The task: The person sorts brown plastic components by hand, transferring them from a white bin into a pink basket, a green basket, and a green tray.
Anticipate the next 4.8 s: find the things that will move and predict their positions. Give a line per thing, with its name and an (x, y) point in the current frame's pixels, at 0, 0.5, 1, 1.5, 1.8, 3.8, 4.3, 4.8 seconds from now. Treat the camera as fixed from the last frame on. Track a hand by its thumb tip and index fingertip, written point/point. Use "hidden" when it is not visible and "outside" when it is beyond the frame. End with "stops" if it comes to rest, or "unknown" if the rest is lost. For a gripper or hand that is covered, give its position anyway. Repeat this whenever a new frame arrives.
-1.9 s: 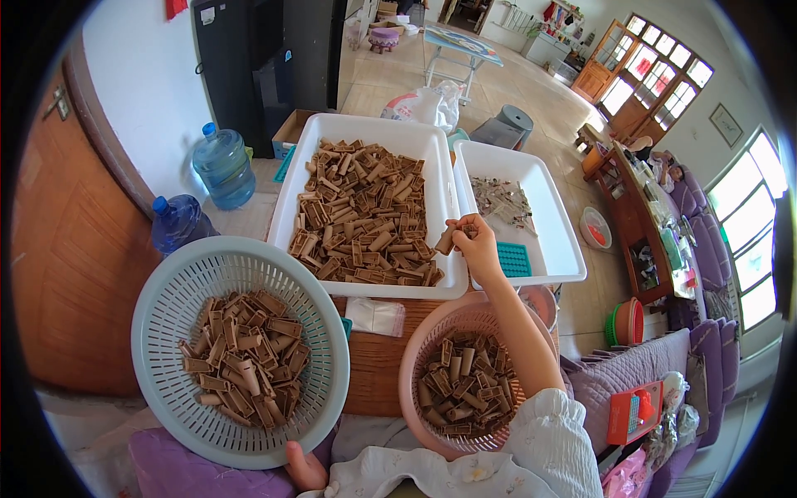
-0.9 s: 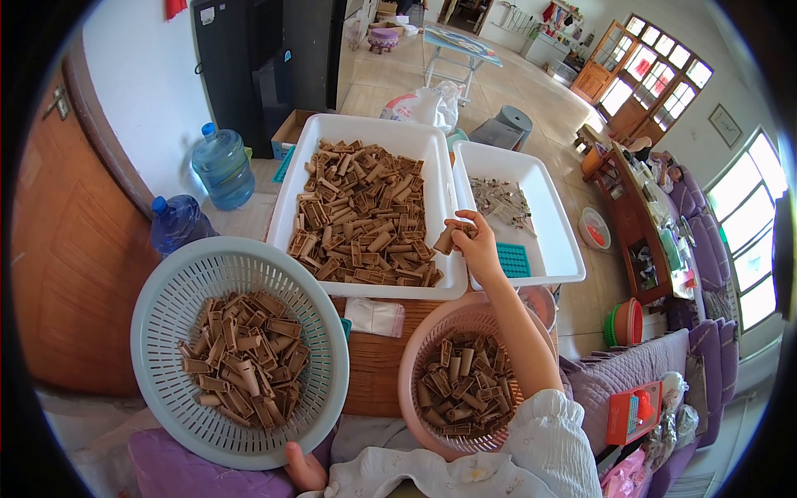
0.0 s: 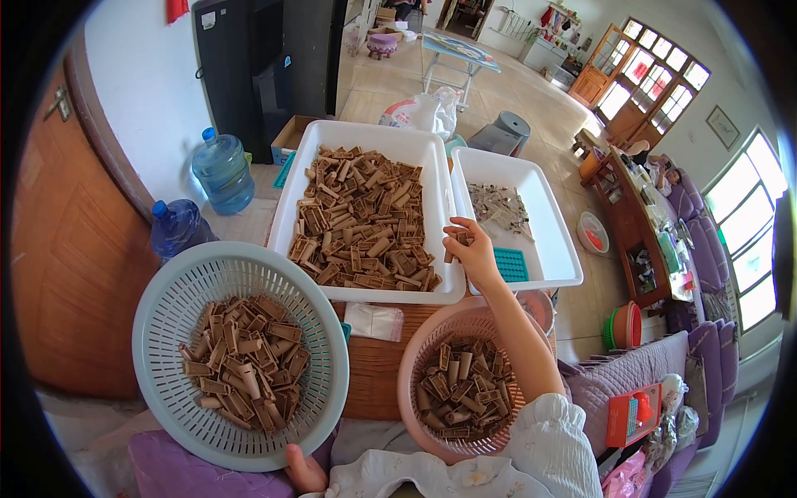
pale green slotted basket: (240, 356) (240, 357) (240, 358) (241, 359) (241, 362) (246, 374) (244, 367) (242, 362)
bunch of brown plastic components: (458, 242) (470, 236) (445, 268) (292, 325) hidden hidden hidden hidden
brown plastic component: hidden hidden hidden hidden hidden (325, 211) (367, 188) hidden
right hand: (447, 238)/(452, 219) (498, 203)/(464, 198) (500, 221)/(438, 211) (371, 236)/(286, 249) (343, 206)/(302, 219) (318, 224)/(327, 207) (367, 190)/(372, 182) (460, 317)/(434, 289)

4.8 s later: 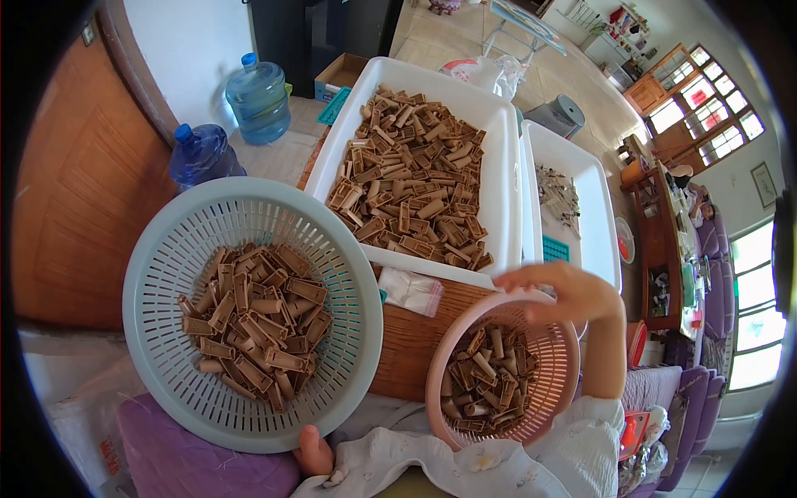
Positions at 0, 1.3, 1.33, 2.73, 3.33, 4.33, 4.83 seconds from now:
bunch of brown plastic components: hidden (468, 193) (470, 183) (423, 184) (423, 177) (415, 176) (382, 190)
left hand: (307, 430)/(277, 401) (309, 442)/(276, 414) (308, 442)/(276, 414) (308, 435)/(276, 412) (293, 448)/(277, 406) unknown
right hand: (520, 313)/(497, 274) (476, 201)/(474, 187) (476, 192)/(474, 178) (428, 190)/(426, 186) (424, 193)/(422, 170) (414, 163)/(406, 163) (394, 197)/(386, 187)

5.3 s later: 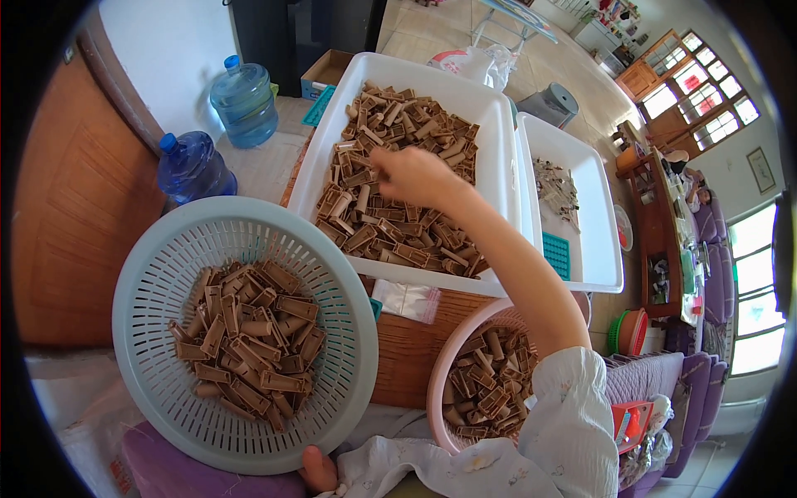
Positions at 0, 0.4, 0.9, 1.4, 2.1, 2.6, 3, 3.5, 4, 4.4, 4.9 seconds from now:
bunch of brown plastic components: (380, 172) (413, 194) (395, 207) (465, 181) hidden hidden hidden hidden hidden hidden hidden
bunch of brown plastic components: hidden hidden hidden hidden hidden hidden (429, 184) (455, 167) (444, 142) (429, 149) (440, 160)
left hand: (281, 469)/(264, 432) (280, 468)/(264, 429) (293, 461)/(276, 418) (311, 448)/(279, 420) (305, 443)/(285, 421) (311, 447)/(280, 423) (316, 450)/(282, 422) stops
right hand: (384, 191)/(379, 174) (402, 210)/(424, 197) (401, 223)/(401, 206) (457, 199)/(456, 183) (508, 298)/(493, 270) (437, 214)/(431, 209) (438, 196)/(433, 184) (456, 179)/(451, 166) (447, 142)/(444, 138) (436, 155)/(425, 143) (443, 166)/(446, 156)

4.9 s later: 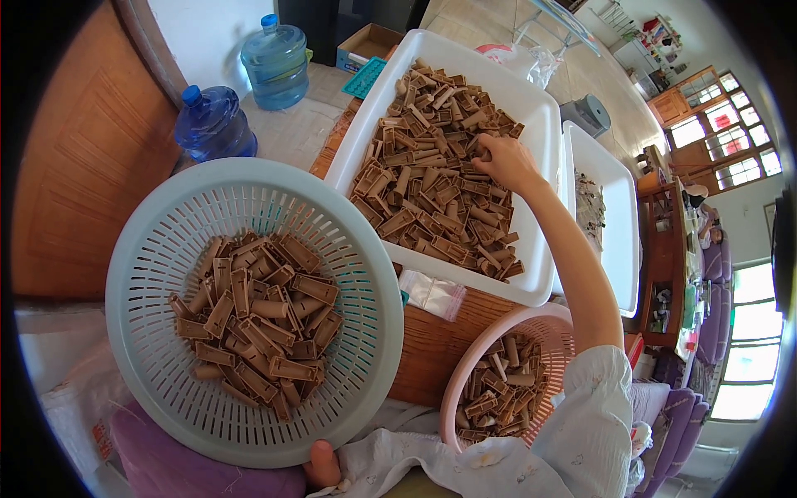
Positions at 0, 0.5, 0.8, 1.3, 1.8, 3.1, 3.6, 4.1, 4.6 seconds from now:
bunch of brown plastic components: (481, 152) (496, 165) (489, 158) (509, 145) hidden hidden hidden hidden hidden
bunch of brown plastic components: hidden hidden hidden hidden hidden (477, 178) (489, 161) (472, 170) (475, 151)
left hand: (319, 446)/(285, 411) (319, 443)/(292, 413) (316, 437)/(292, 409) (307, 421)/(285, 394) (304, 422)/(283, 393) unknown
right hand: (483, 159)/(487, 149) (497, 173)/(497, 156) (486, 166)/(491, 149) (502, 159)/(504, 149) (546, 308)/(534, 271) (483, 182)/(485, 168) (493, 170)/(487, 154) (474, 175)/(477, 163) (467, 162)/(478, 158)

